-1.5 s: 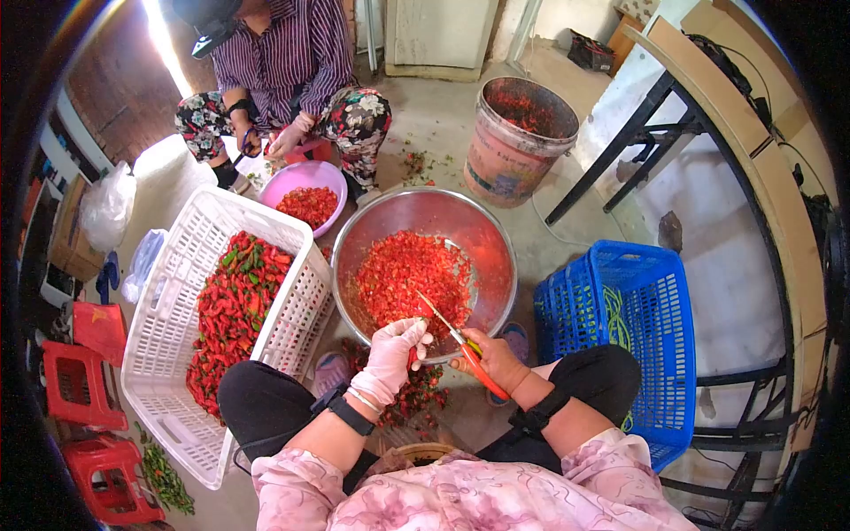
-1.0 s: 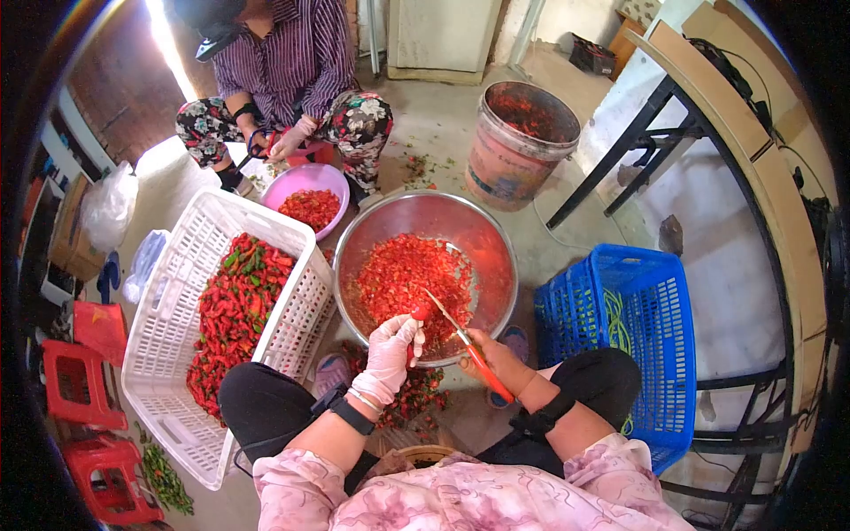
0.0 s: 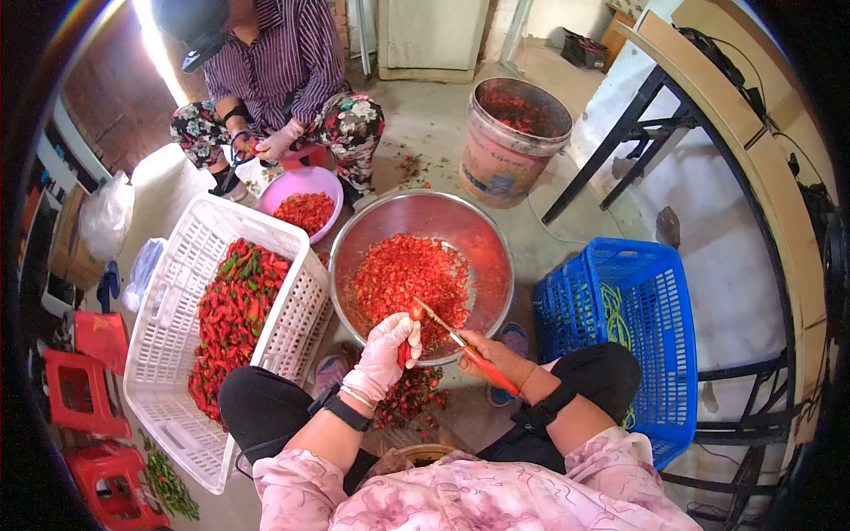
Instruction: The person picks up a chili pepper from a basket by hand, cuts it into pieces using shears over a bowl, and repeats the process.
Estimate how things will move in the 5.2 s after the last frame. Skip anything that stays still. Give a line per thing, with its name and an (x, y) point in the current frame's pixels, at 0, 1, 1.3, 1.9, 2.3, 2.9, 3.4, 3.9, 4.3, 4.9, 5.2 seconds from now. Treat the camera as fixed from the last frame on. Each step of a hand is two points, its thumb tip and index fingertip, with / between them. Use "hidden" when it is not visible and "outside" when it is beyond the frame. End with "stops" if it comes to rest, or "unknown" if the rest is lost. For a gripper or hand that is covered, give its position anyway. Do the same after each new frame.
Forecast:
orange and yellow handled shears: (464, 345) (459, 351) (457, 351) (457, 345) (457, 339) (461, 337) (477, 322) (469, 328) (464, 341) (454, 349) (462, 340)
handful of red chili peppers: (410, 332) (406, 347) (403, 348) (407, 348) (406, 346) (399, 342) (392, 356) (397, 344) (408, 326) stops
left hand: (409, 320)/(415, 324) (410, 323)/(414, 339) (408, 319)/(412, 333) (410, 322)/(416, 330) (408, 320)/(416, 327) (410, 339)/(405, 347) (398, 343)/(405, 335) (396, 320)/(407, 315) (410, 332)/(408, 323) (413, 330)/(407, 322) (402, 326)/(402, 321)
right hand: (455, 365)/(449, 336) (453, 378)/(446, 344) (450, 376)/(446, 342) (447, 375)/(456, 327) (449, 371)/(458, 333) (453, 365)/(461, 334) (467, 343)/(471, 320) (461, 348)/(459, 323) (454, 373)/(457, 332) (443, 371)/(455, 335) (453, 369)/(458, 330)

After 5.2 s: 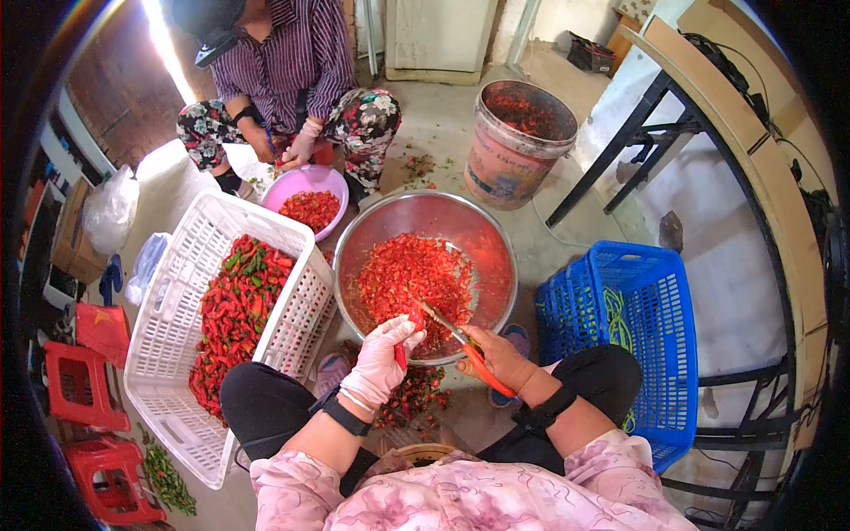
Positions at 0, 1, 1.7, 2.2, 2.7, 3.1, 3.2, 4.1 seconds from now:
orange and yellow handled shears: (465, 340) (469, 337) (465, 339) (476, 311) (458, 355) (456, 363) (462, 347) (459, 350)
handful of red chili peppers: (412, 328) (410, 318) (413, 327) (436, 343) (377, 319) (369, 317) (384, 322) (408, 337)
left hand: (406, 325)/(405, 319) (408, 319)/(411, 317) (414, 324)/(420, 326) (435, 342)/(443, 348) (374, 315)/(379, 326) (364, 314)/(370, 321) (380, 317)/(386, 323) (401, 321)/(409, 337)
right hand: (455, 368)/(461, 330) (457, 363)/(459, 336) (452, 366)/(456, 327) (451, 336)/(461, 308) (443, 377)/(445, 352) (456, 395)/(447, 369) (452, 377)/(450, 342) (449, 370)/(446, 343)

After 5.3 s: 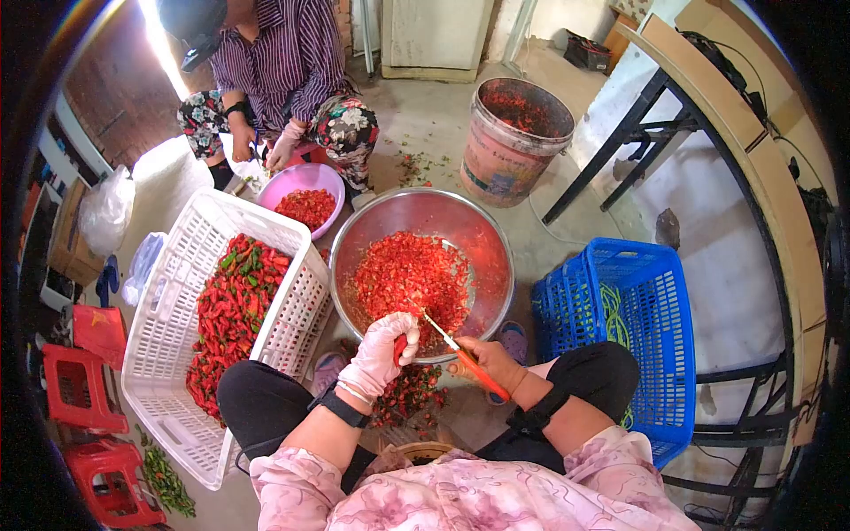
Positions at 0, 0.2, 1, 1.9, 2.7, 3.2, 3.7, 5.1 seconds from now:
orange and yellow handled shears: (457, 348) (460, 342) (458, 341) (464, 334) (470, 330) (452, 347) (458, 339) (458, 347)
handful of red chili peppers: (401, 341) (403, 341) (405, 328) (397, 329) (392, 312) (410, 317) (414, 311) (414, 318)
left hand: (407, 318)/(412, 326) (405, 317)/(411, 324) (410, 318)/(411, 322) (408, 331)/(406, 341) (385, 319)/(380, 305) (412, 327)/(408, 319) (406, 321)/(408, 317) (409, 320)/(413, 319)
right hand: (448, 370)/(447, 348) (450, 367)/(452, 338) (448, 366)/(455, 334) (453, 362)/(461, 333) (468, 337)/(457, 330) (440, 371)/(444, 344) (448, 364)/(454, 338) (446, 373)/(455, 341)

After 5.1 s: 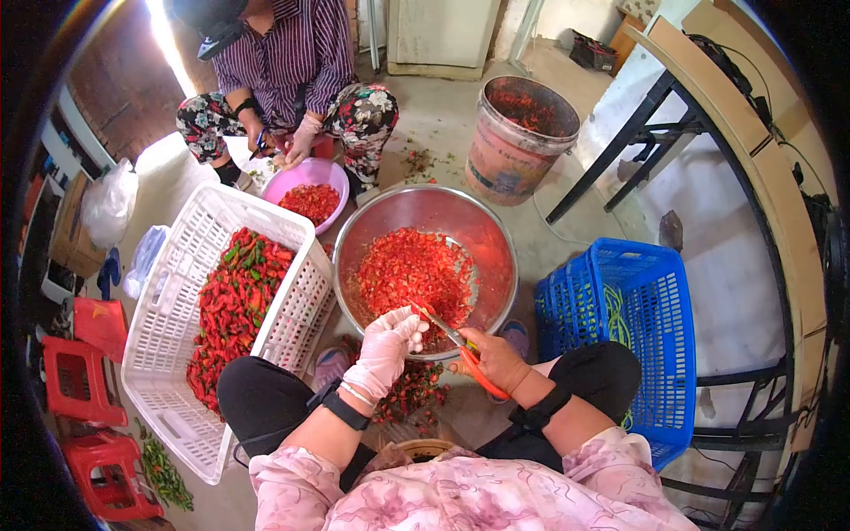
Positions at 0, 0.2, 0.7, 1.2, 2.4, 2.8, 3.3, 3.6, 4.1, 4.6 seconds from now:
right hand: (449, 369)/(459, 337) (447, 368)/(458, 339) (457, 349)/(470, 318) (451, 368)/(453, 336) (459, 368)/(452, 351) (454, 368)/(462, 327) (448, 364)/(461, 333) (448, 370)/(461, 325) (446, 371)/(460, 331) (457, 357)/(459, 329)

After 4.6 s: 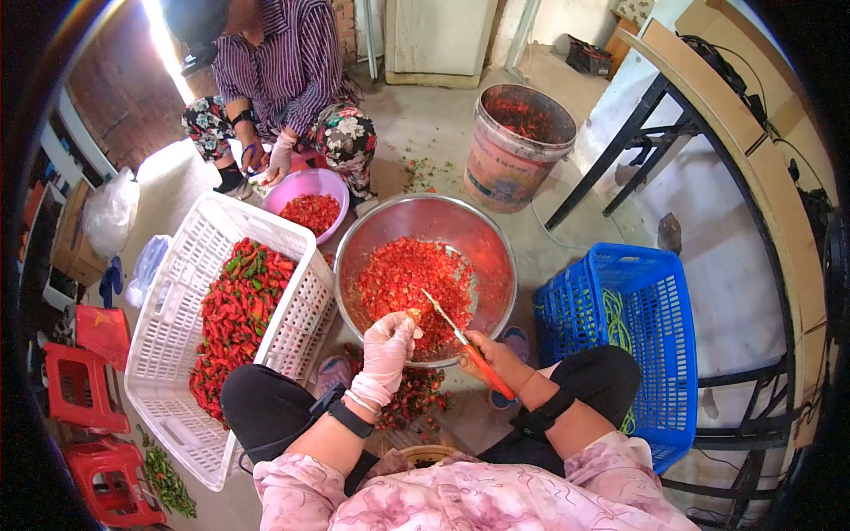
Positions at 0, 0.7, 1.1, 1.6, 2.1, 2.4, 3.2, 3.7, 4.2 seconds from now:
orange and yellow handled shears: (464, 340) (458, 349) (459, 348) (456, 351) (474, 324) (499, 305) (455, 331) (433, 331) (428, 331)
handful of red chili peppers: (413, 316) (419, 320) (417, 325) (416, 326) (408, 344) hidden hidden hidden hidden
left hand: (411, 322)/(414, 320) (419, 326)/(423, 323) (407, 322)/(413, 328) (406, 321)/(414, 327) (406, 347)/(409, 355) (409, 386)/(396, 380) (310, 365)/(314, 368) (153, 368)/(155, 369) (211, 404)/(211, 406)
right hand: (456, 364)/(458, 336) (448, 373)/(449, 348) (449, 375)/(457, 335) (446, 377)/(456, 341) (463, 353)/(474, 320) (486, 333)/(498, 297) (443, 351)/(447, 340) (426, 343)/(428, 335) (423, 343)/(425, 333)

